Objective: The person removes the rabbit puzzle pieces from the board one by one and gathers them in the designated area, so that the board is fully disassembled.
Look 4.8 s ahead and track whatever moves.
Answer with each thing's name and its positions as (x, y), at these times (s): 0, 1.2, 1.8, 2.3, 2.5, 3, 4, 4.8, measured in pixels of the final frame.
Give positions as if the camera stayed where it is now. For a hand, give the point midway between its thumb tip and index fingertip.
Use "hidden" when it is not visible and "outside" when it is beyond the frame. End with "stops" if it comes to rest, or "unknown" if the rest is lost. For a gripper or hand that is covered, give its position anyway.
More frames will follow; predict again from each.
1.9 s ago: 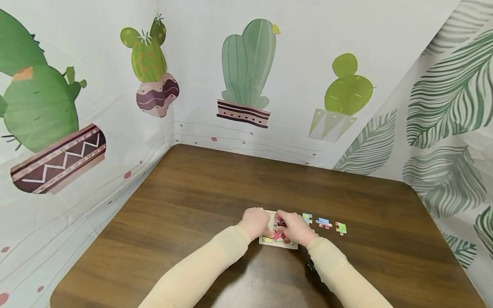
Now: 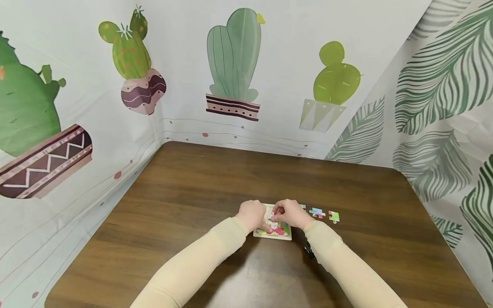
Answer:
white rabbit-face puzzle piece: (274, 217) (272, 218) (273, 217) (302, 219) (312, 221) (320, 228) stops
right hand: (274, 218) (273, 216) (276, 212) (305, 213) (315, 218) (322, 222) (301, 219) (283, 223)

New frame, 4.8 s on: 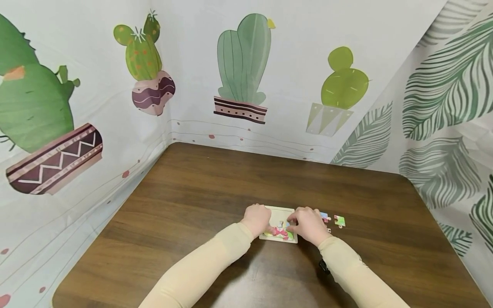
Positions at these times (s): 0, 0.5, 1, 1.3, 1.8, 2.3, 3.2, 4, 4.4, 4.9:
joined pair of green and blue puzzle pieces: (290, 231) (289, 230) (289, 230) (288, 229) (290, 227) (301, 226) (336, 240) (341, 241) (343, 240) (346, 242)
right hand: (288, 226) (290, 224) (292, 222) (293, 221) (295, 218) (307, 218) (339, 230) (343, 232) (347, 232) (349, 233)

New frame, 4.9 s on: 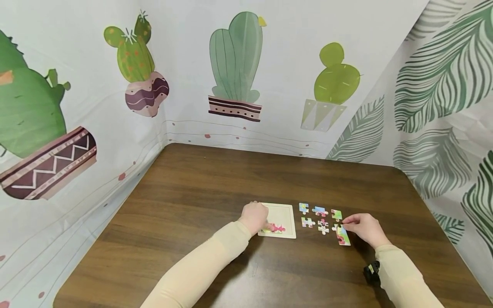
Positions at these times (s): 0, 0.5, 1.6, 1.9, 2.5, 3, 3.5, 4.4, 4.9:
blue and yellow corner puzzle piece: (266, 230) (266, 230) (266, 227) (265, 228) (265, 227) (266, 225) (276, 223) (308, 239) (309, 240)
right hand: (345, 227) (330, 218) (273, 223) (270, 225) (267, 225) (269, 221) (279, 217) (308, 233) (310, 234)

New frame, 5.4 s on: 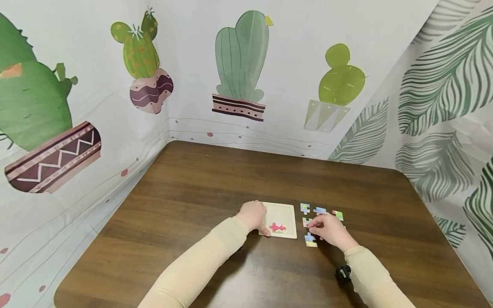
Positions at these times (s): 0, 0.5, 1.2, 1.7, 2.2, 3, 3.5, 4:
bright pink puzzle piece: (278, 228) (278, 228) (277, 227) (276, 228) (276, 228) (279, 226) (289, 229) (307, 233)
right hand: (310, 231) (297, 224) (279, 222) (274, 224) (274, 225) (279, 223) (287, 225) (306, 229)

